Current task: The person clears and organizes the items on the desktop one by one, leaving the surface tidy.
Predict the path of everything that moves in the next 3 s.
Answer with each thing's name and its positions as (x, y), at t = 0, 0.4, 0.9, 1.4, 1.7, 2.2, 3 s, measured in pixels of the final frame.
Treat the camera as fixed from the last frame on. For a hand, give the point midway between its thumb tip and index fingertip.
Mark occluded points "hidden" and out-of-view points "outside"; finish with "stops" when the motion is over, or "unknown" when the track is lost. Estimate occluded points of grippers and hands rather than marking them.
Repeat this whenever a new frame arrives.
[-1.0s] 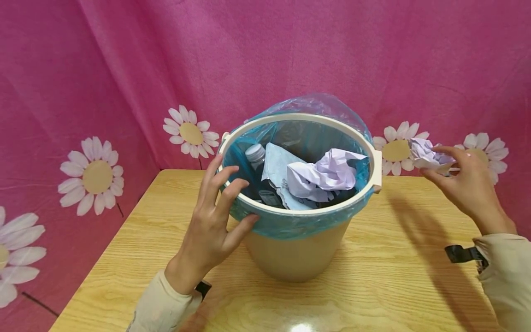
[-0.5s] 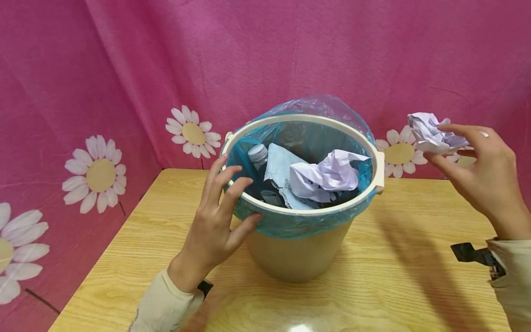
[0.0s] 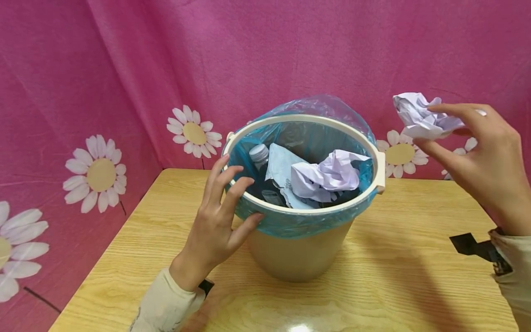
crumpled white paper ball: (424, 116) (397, 113) (369, 117) (323, 127) (294, 148) (270, 170) (247, 196)
right hand: (420, 128) (399, 128) (373, 132) (332, 141) (304, 154) (274, 168) unknown

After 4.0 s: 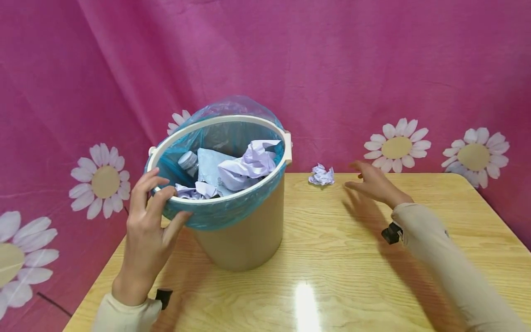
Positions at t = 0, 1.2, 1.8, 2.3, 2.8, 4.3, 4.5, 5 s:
crumpled white paper ball: (321, 175) (325, 175) (329, 178) (340, 174) (348, 167) (300, 107) (286, 107) hidden
left hand: (192, 200) (193, 199) (193, 199) (193, 199) (193, 199) (204, 196) (204, 197) unknown
right hand: (346, 174) (328, 177) (332, 179) (341, 176) (350, 169) (314, 115) (299, 113) unknown

